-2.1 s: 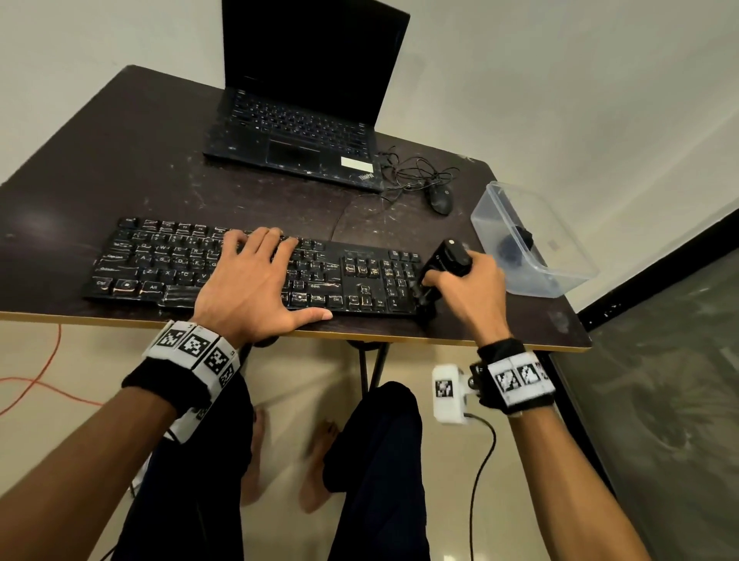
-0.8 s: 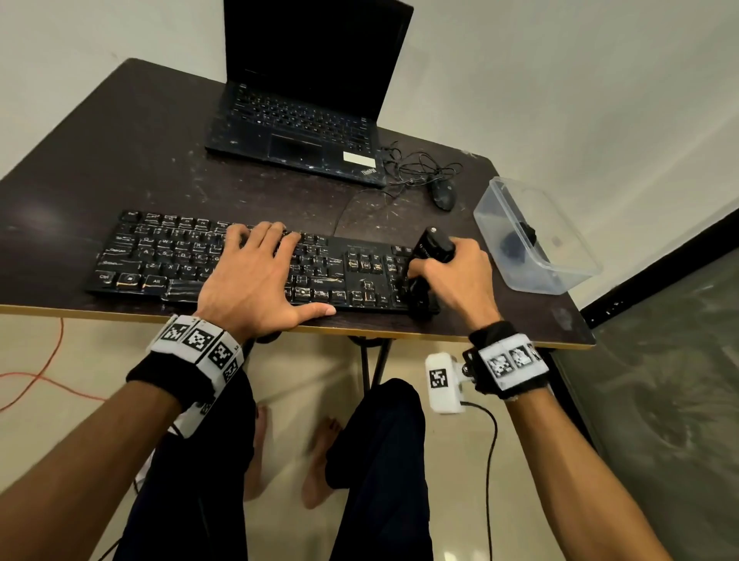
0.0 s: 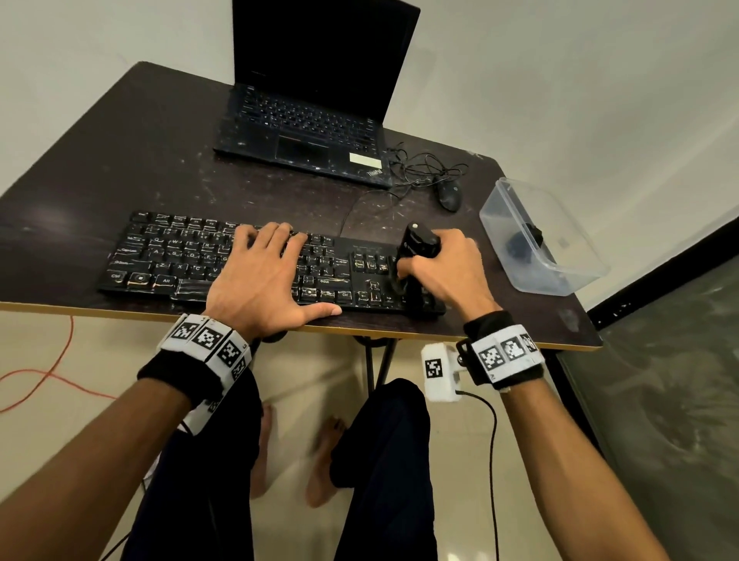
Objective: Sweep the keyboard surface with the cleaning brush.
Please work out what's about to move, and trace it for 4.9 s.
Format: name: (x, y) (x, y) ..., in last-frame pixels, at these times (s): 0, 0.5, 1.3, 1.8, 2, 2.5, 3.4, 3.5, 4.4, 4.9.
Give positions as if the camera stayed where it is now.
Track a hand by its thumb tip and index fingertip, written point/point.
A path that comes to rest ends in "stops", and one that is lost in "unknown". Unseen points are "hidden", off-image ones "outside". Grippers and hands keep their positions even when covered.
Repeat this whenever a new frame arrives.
black cleaning brush: (413, 259) (417, 259) (429, 269) (430, 265) (439, 249) (438, 238) (429, 233) (434, 263) (419, 235) (413, 244)
right hand: (401, 266)/(421, 270) (407, 266)/(424, 267) (419, 275)/(437, 277) (420, 269)/(440, 273) (428, 256)/(445, 260) (426, 246)/(440, 249) (415, 240)/(428, 246) (423, 269)/(439, 274) (406, 243)/(417, 246) (402, 249)/(415, 253)

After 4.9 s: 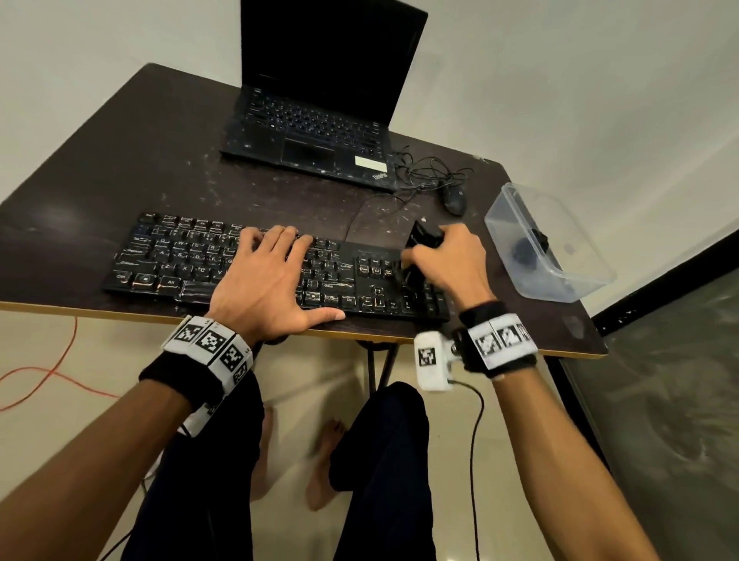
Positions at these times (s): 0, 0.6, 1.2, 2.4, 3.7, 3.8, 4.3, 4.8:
black cleaning brush: (417, 249) (421, 263) (424, 243) (447, 281) (421, 276) (414, 281) (418, 276) (407, 269)
right hand: (406, 254)/(419, 258) (407, 270)/(420, 276) (410, 248)/(423, 254) (432, 281)/(447, 291) (403, 280)/(419, 292) (403, 284)/(420, 295) (403, 278)/(418, 288) (393, 274)/(408, 283)

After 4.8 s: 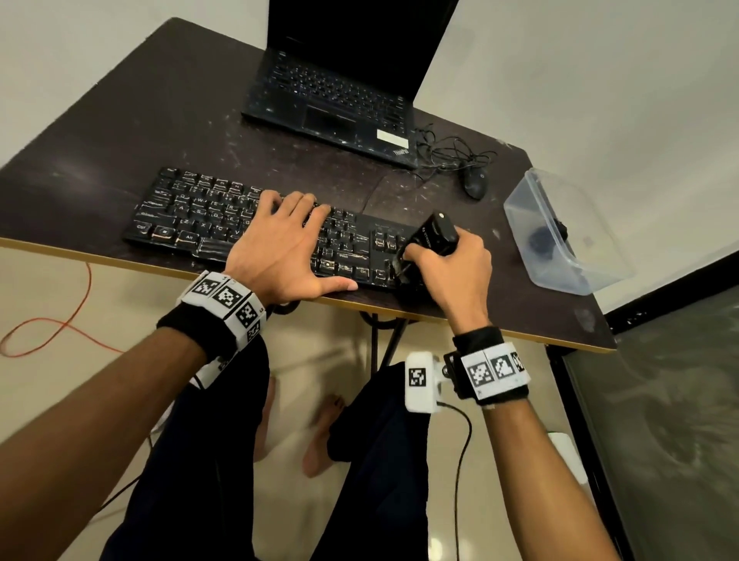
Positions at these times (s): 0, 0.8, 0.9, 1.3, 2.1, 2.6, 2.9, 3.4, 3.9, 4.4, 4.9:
black cleaning brush: (425, 244) (412, 246) (411, 240) (401, 265) (391, 260) (394, 255) (428, 251) (416, 235) (406, 232) (407, 225) (394, 236)
right hand: (410, 248)/(425, 258) (395, 252)/(413, 261) (396, 247)/(412, 256) (387, 270)/(403, 276) (377, 259)/(394, 267) (382, 259)/(398, 263) (414, 255)/(428, 260) (400, 244)/(419, 250) (395, 244)/(410, 244) (392, 235)/(411, 241) (379, 245)/(398, 249)

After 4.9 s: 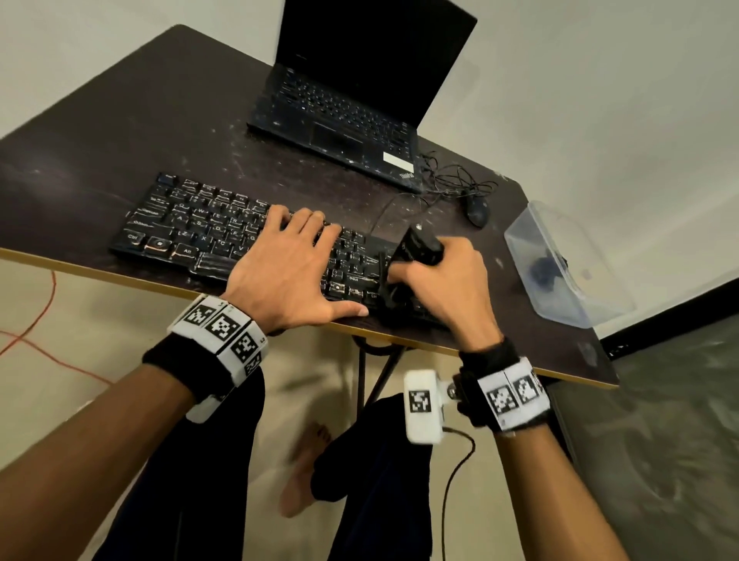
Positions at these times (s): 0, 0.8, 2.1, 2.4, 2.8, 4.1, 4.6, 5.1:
black cleaning brush: (409, 258) (411, 223) (403, 233) (410, 231) (417, 214) (426, 244) stops
right hand: (392, 267)/(413, 272) (396, 233)/(409, 232) (387, 236)/(403, 236) (391, 236)/(410, 232) (394, 223)/(428, 175) (417, 253)/(429, 215) (417, 258)/(426, 222) (419, 256)/(430, 223)

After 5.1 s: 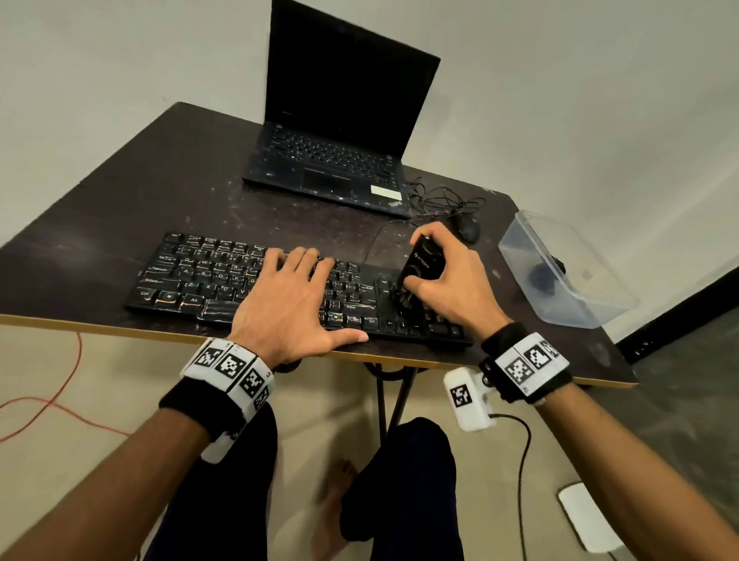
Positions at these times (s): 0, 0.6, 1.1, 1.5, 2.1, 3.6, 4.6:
black cleaning brush: (420, 267) (427, 254) (421, 255) (408, 263) (419, 250) (387, 248) (429, 246)
right hand: (410, 279)/(416, 246) (413, 267)/(422, 237) (407, 268)/(416, 238) (400, 274)/(404, 241) (408, 264)/(412, 232) (380, 261)/(384, 230) (422, 257)/(427, 227)

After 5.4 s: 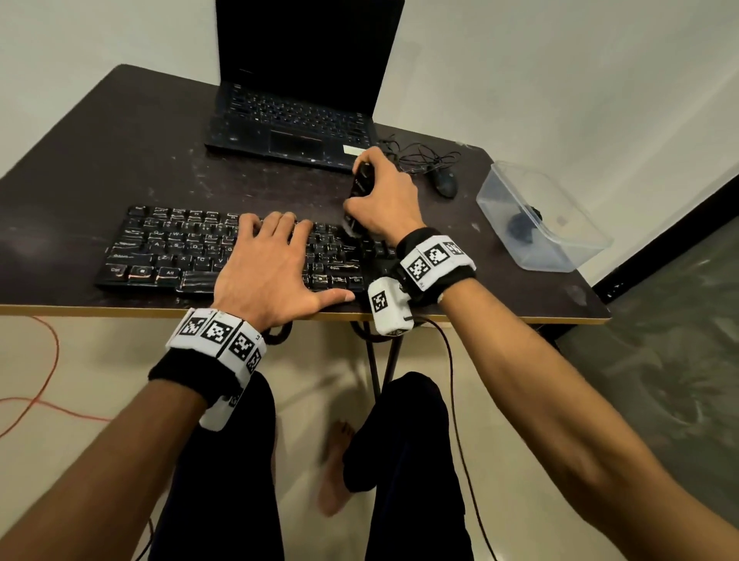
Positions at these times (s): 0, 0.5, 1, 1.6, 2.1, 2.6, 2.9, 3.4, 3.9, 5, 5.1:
black cleaning brush: (360, 194) (411, 205) (427, 214) (440, 207) (439, 213) (435, 220) (440, 258) (438, 262) (423, 261) (379, 220) (377, 197)
right hand: (351, 206)/(353, 177) (402, 217)/(405, 188) (419, 226)/(425, 195) (433, 220)/(435, 190) (433, 230)/(435, 198) (426, 236)/(427, 204) (433, 280)/(434, 244) (430, 281)/(432, 246) (417, 281)/(417, 245) (373, 236)/(373, 204) (371, 210)/(369, 181)

